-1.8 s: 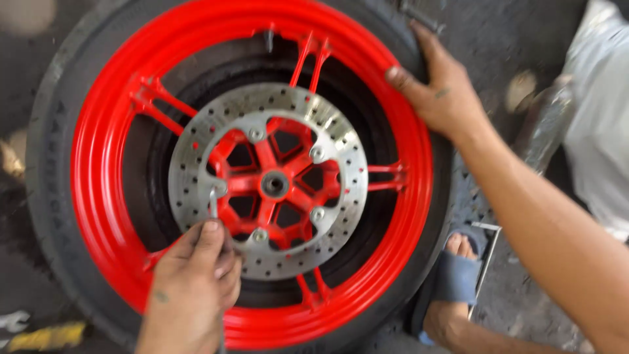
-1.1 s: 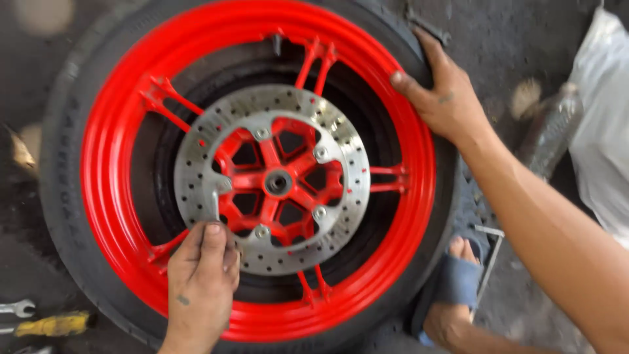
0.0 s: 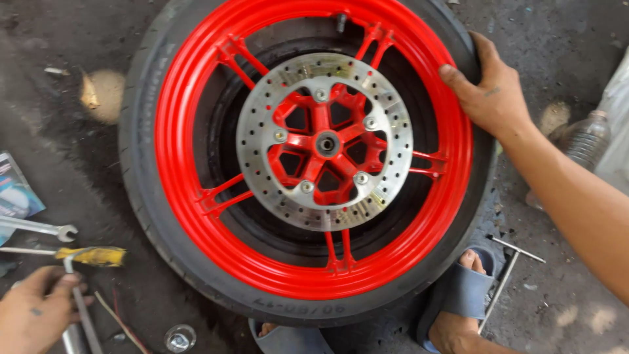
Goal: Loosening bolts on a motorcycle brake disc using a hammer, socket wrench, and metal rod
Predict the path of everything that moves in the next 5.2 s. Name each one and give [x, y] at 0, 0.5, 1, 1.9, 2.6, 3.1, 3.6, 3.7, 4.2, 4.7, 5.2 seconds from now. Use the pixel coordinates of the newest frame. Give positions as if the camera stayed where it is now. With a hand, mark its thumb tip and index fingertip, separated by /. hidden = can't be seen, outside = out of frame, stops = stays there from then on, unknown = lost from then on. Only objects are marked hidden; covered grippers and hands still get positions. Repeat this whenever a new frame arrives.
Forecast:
L-shaped metal hex key: [82, 310] [123, 304] [123, 304] [123, 304] [123, 304] [123, 304] [123, 304] [123, 304] [13, 289] [232, 162] [249, 118]
silver metal hammer: [72, 340] [68, 317] [116, 297] [268, 235] [273, 234] outside outside outside hidden hidden hidden
left hand: [70, 274]/[76, 276] [80, 313]/[62, 323] unknown
right hand: [447, 69]/[472, 35] [449, 68]/[477, 34] [449, 60]/[476, 27] [447, 65]/[470, 32] [437, 77]/[462, 40] [448, 76]/[478, 39] [453, 73]/[482, 38] [453, 73]/[480, 37] [451, 71]/[477, 34] stops

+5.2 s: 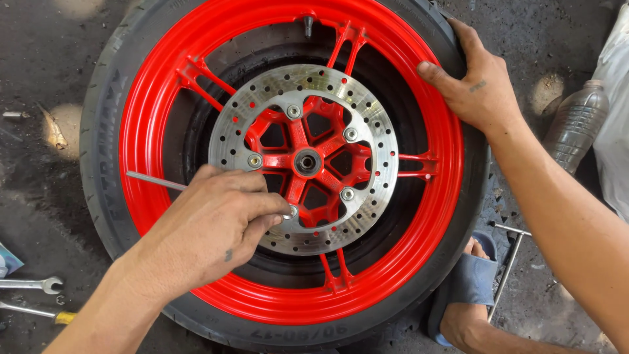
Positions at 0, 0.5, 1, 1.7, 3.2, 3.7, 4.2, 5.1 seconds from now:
L-shaped metal hex key: [187, 189] [191, 184] [187, 202] [197, 206] [213, 189] [211, 186] [210, 189] [275, 208]
silver metal hammer: hidden hidden hidden outside [246, 267] [57, 315] hidden hidden
left hand: [277, 220]/[288, 221] [275, 222]/[279, 227] [279, 216]/[281, 223] outside [249, 282]/[220, 251] [168, 331]/[147, 296] [100, 264]/[13, 217] [179, 208]/[176, 164]
right hand: [424, 66]/[450, 22] [426, 68]/[451, 21] [191, 165]/[179, 157] [196, 190]/[123, 172] [187, 187]/[123, 175] [189, 183]/[122, 168] [239, 173]/[220, 163] [197, 210]/[171, 155]

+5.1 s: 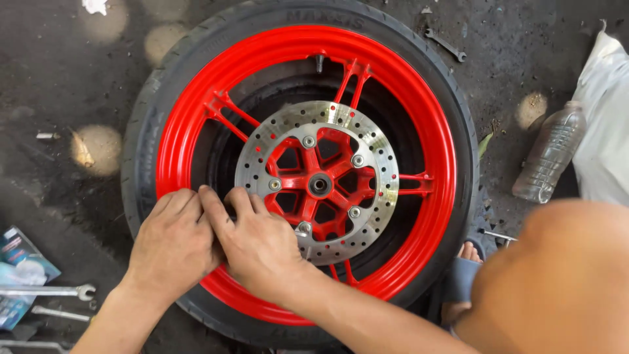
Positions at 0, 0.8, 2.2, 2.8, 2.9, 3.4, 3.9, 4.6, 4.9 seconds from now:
L-shaped metal hex key: [295, 232] [303, 229] hidden hidden hidden [302, 267] [302, 280] [376, 250] [386, 245]
silver brake disc bolt: [304, 228] [304, 228] [304, 231] [308, 233] [312, 236] [317, 241] [319, 246] [317, 249] [314, 244]
left hand: [210, 231]/[208, 193] [213, 223]/[206, 214] [227, 240]/[214, 227] [257, 280]/[238, 282] [270, 289]/[253, 293] [292, 283]/[271, 308] [295, 288]/[288, 317] [354, 250]/[409, 239] [422, 223]/[418, 235]
right hand: [227, 233]/[206, 188] [244, 253]/[209, 187] [231, 246]/[204, 231] [252, 287]/[225, 278] [267, 296]/[237, 291] [477, 174]/[501, 172] [465, 198]/[451, 214] [467, 213]/[438, 207] [462, 207]/[445, 205]

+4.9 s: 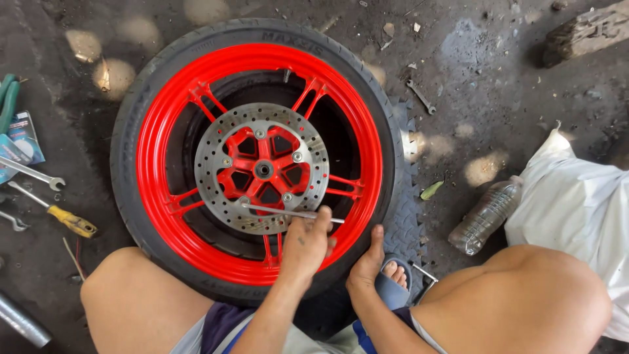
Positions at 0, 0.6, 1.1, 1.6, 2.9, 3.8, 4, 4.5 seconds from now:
L-shaped metal hex key: [293, 213] [278, 209] [227, 165] [179, 194] [198, 167] [310, 137] [243, 134] [218, 227]
silver brake disc bolt: [244, 202] [242, 201] [233, 203] [231, 204] [244, 187] [249, 183] [250, 182] [242, 188]
left hand: [329, 207]/[328, 222] [342, 218]/[335, 218] [229, 98]/[233, 109] [144, 179]/[139, 179] [183, 174]/[164, 145] [308, 161]/[300, 163] [228, 137]/[256, 116] [254, 272]/[246, 263]
right hand: [378, 219]/[373, 222] [377, 217]/[372, 218] [379, 228]/[374, 222] [355, 188]/[397, 188] [375, 129]/[408, 123] [377, 112]/[396, 116] stops

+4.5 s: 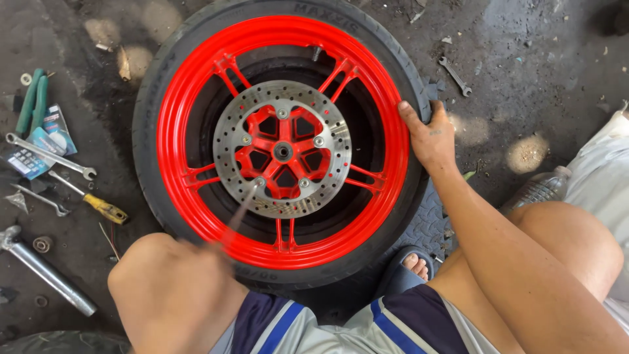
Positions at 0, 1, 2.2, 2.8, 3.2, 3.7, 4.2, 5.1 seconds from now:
L-shaped metal hex key: [236, 221] [311, 190] [256, 189] [263, 156] [205, 106] [215, 72] [225, 63] [228, 73]
left hand: [271, 267]/[264, 257] [344, 237]/[354, 216] [260, 200]/[256, 200] [257, 159]/[262, 155] [269, 110]/[275, 106] [270, 112]/[271, 112] [275, 108]/[276, 110] [275, 109]/[248, 108]
right hand: [400, 102]/[423, 102] [402, 102]/[424, 104] [402, 102]/[422, 104] [401, 102]/[423, 102] [400, 101]/[422, 103] [403, 102]/[422, 105] [402, 101]/[423, 104] [372, 58]/[402, 34]

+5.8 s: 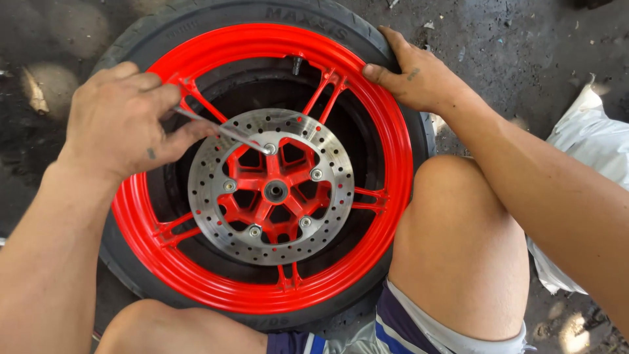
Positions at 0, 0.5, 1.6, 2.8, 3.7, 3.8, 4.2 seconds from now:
L-shaped metal hex key: [211, 125] [224, 188] [318, 140] [270, 213] [318, 179] [334, 146] [194, 167]
left hand: [214, 130]/[166, 108] [216, 209]/[191, 209] [392, 125]/[388, 132] [254, 293]/[260, 270] [342, 225]/[335, 223] [362, 178]/[356, 169] [123, 211]/[118, 218]
right hand: [364, 68]/[381, 27] [365, 65]/[381, 27] [382, 55]/[375, 24] stops

